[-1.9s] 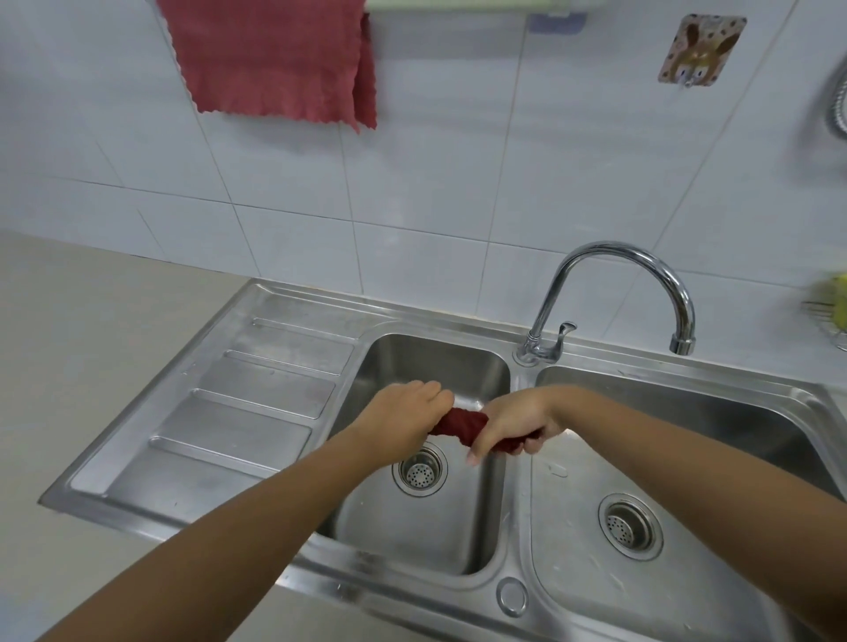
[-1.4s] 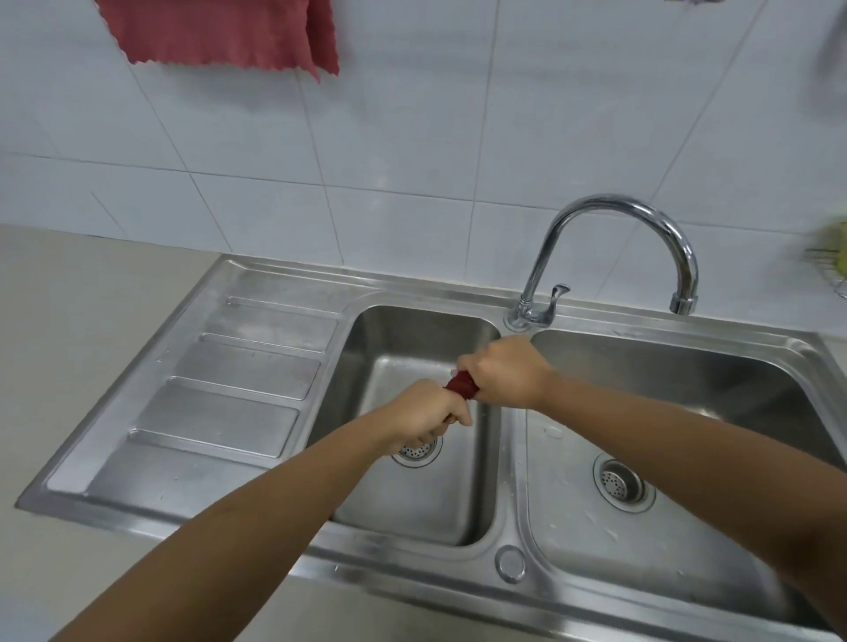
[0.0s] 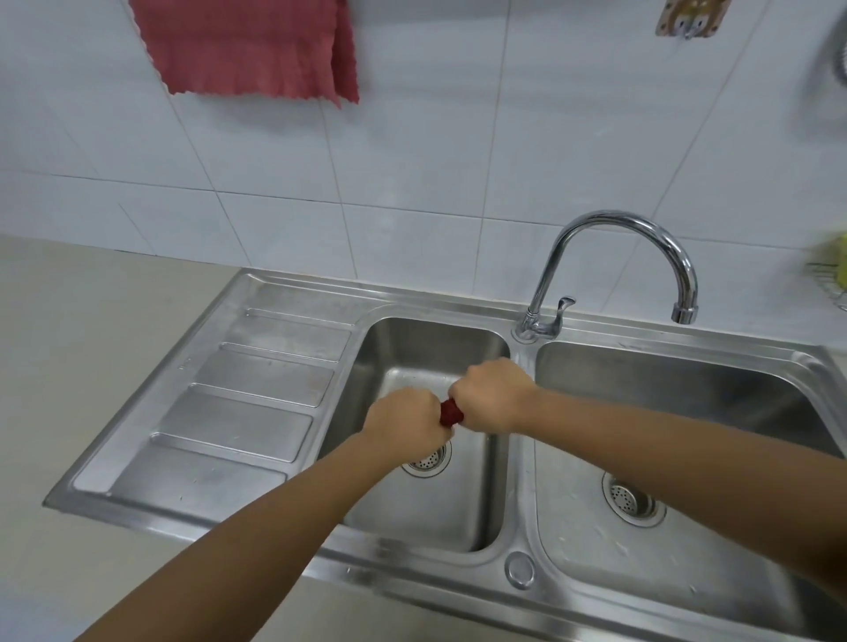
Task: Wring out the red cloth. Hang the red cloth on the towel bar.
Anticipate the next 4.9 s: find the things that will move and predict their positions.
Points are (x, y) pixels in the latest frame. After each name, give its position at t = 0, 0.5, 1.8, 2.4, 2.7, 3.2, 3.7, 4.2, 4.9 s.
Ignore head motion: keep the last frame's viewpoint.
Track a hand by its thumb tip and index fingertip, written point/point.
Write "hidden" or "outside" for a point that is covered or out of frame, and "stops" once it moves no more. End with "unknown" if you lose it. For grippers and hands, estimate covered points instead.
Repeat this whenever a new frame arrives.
dark red cloth: (450, 412) (455, 407) (426, 403) (411, 427) (428, 420) (389, 400) (412, 397) (434, 401) (413, 209)
left hand: (444, 425)/(426, 429) (470, 441)/(449, 432) (423, 439)/(399, 402) (390, 402)/(396, 410) (404, 366)/(409, 374) (401, 370)/(390, 360) (346, 370)/(368, 366) (340, 378)/(357, 380) (247, 167)/(239, 95)
right hand: (462, 407)/(474, 410) (453, 408)/(464, 404) (442, 410)/(445, 392) (436, 384)/(446, 401) (472, 389)/(475, 372) (448, 402)/(453, 388) (502, 349)/(480, 355) (510, 323)/(490, 330) (580, 124)/(560, 59)

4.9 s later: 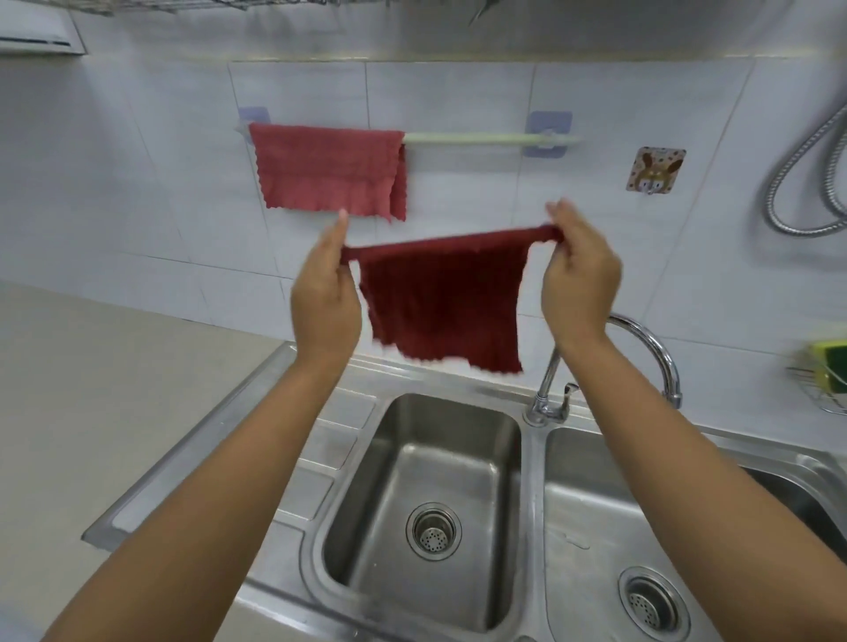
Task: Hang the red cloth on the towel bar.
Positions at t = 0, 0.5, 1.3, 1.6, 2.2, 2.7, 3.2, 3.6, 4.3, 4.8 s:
dark red cloth: (446, 298) (455, 477) (455, 484) (436, 393) (405, 373) (397, 354) (439, 239) (450, 175) (453, 194) (447, 196)
left hand: (334, 263)/(338, 220) (362, 393)/(388, 398) (345, 387)/(368, 386) (342, 342)/(354, 333) (301, 318)/(316, 316) (302, 287)/(317, 286) (356, 144)/(367, 139) (389, 125)/(399, 102) (400, 122)/(389, 137) (390, 158)/(372, 161)
right hand: (567, 249)/(551, 209) (550, 390)/(533, 391) (544, 382)/(513, 378) (539, 335)/(518, 328) (512, 307)/(497, 303) (506, 278)/(496, 278) (542, 133)/(537, 132) (526, 101)/(528, 110) (503, 116)/(522, 148) (511, 126)/(524, 140)

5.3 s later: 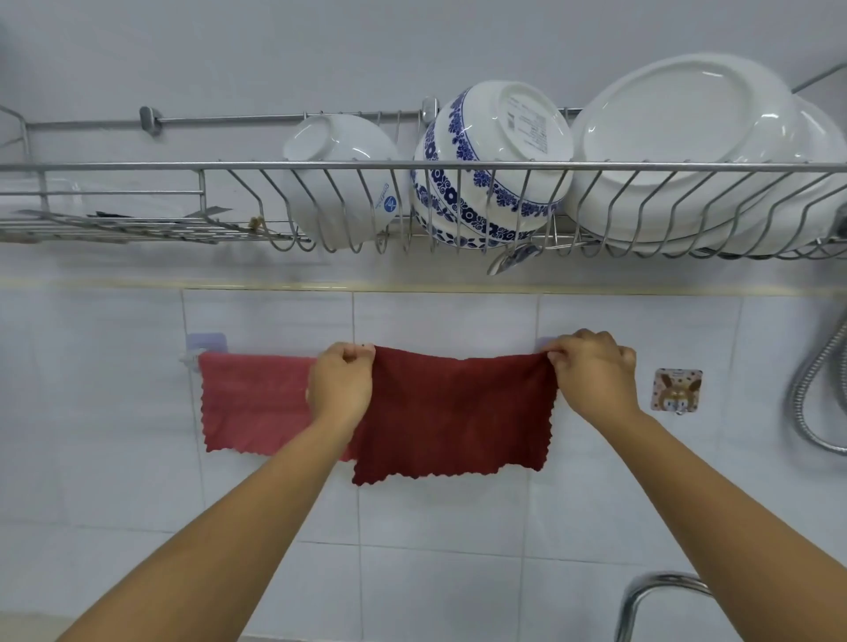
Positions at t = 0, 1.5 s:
left hand: (366, 342)/(370, 359) (400, 394)/(380, 349)
right hand: (559, 346)/(544, 347) (539, 388)/(545, 356)

